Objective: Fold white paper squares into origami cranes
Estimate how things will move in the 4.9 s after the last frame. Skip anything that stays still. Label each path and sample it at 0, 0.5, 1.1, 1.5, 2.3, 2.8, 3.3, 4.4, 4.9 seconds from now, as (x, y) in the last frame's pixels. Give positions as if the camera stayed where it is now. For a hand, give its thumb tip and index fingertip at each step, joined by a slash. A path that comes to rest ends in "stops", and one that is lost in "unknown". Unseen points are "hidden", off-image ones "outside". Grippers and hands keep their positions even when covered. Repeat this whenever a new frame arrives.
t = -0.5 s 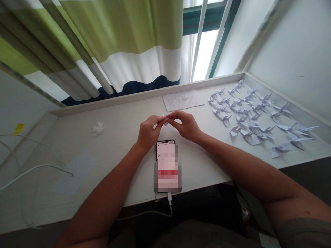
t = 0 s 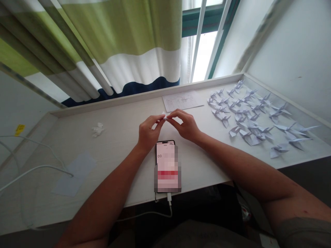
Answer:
left hand: (166, 120)/(167, 117) (165, 120)/(162, 115) (168, 121)/(164, 114) (166, 119)/(160, 119) (168, 120)/(165, 119) (171, 121)/(167, 120) (169, 121)/(167, 121) (169, 125)/(162, 121) (170, 126)/(162, 122)
right hand: (167, 119)/(167, 121) (165, 121)/(166, 122) (164, 123)/(165, 124) (166, 121)/(166, 124) (164, 123)/(167, 120) (166, 120)/(170, 120) (166, 122)/(169, 123) (169, 122)/(164, 114) (166, 122)/(165, 120)

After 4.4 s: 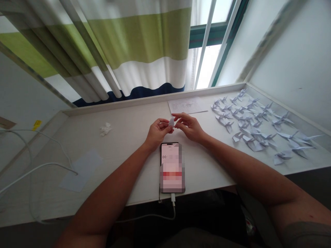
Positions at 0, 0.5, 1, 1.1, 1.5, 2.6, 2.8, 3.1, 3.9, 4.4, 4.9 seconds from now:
right hand: (175, 124)/(171, 117) (173, 124)/(172, 122) (171, 126)/(170, 125) (171, 127)/(171, 126) (172, 125)/(172, 126) (173, 126)/(172, 124) (172, 125)/(173, 125) (171, 128)/(177, 124) (173, 124)/(174, 123) stops

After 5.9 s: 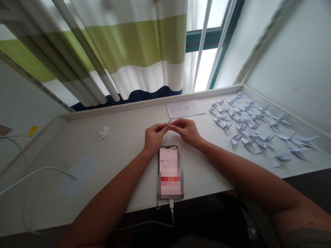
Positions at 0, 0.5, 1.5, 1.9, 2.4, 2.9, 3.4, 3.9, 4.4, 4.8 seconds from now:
white origami crane: (170, 124) (169, 125) (170, 126) (169, 125) (169, 125) (168, 126) (170, 130) (173, 130) (172, 130) (169, 128)
left hand: (171, 126)/(168, 125) (171, 125)/(165, 125) (175, 127)/(173, 131) (174, 126)/(172, 130) (175, 130)/(174, 130) (171, 125)/(171, 129) (176, 134)/(173, 132) (174, 136)/(175, 127) (174, 131)/(173, 129) (176, 132)/(167, 128)

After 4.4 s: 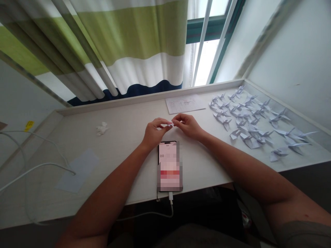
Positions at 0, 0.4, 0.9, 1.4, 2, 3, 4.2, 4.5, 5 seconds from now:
right hand: (172, 122)/(172, 123) (169, 125)/(171, 127) (168, 124)/(173, 127) (170, 124)/(172, 125) (168, 126)/(171, 127) (168, 125)/(171, 126) (170, 127)/(171, 131) (173, 129)/(173, 134) (174, 129)/(173, 134)

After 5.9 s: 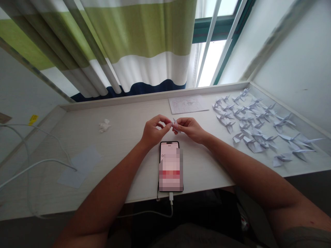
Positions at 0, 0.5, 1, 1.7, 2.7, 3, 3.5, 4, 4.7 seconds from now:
white origami crane: (174, 124) (175, 121) (176, 122) (176, 123) (172, 123) (175, 125) (176, 125) (208, 122) (213, 128)
left hand: (172, 124)/(171, 125) (174, 123)/(173, 122) (175, 123)/(169, 122) (173, 123)/(173, 123) (170, 120)/(169, 122) (174, 123)/(173, 126) (175, 124)/(174, 126) (209, 122)/(207, 124) (189, 121)/(187, 121)
right hand: (173, 126)/(174, 128) (173, 123)/(175, 124) (173, 124)/(175, 125) (173, 124)/(174, 126) (174, 127)/(174, 115) (174, 129)/(174, 114) (177, 123)/(176, 123) (207, 124)/(208, 125) (206, 118)/(199, 114)

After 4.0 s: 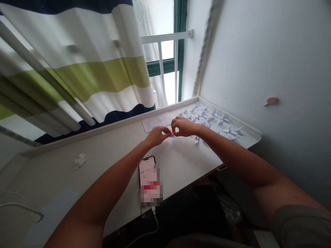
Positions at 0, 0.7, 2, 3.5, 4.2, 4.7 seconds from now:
white origami crane: (172, 134) (182, 136) stops
left hand: (172, 134)/(172, 135) (158, 137)/(158, 137) (141, 159)/(141, 147) (141, 163)/(144, 149) (110, 151)/(113, 146) (28, 226)/(37, 212)
right hand: (173, 136)/(173, 136) (169, 131)/(164, 130) (151, 141)/(150, 139) (151, 141)/(150, 141) (151, 141)/(151, 141) (73, 216)/(55, 222)

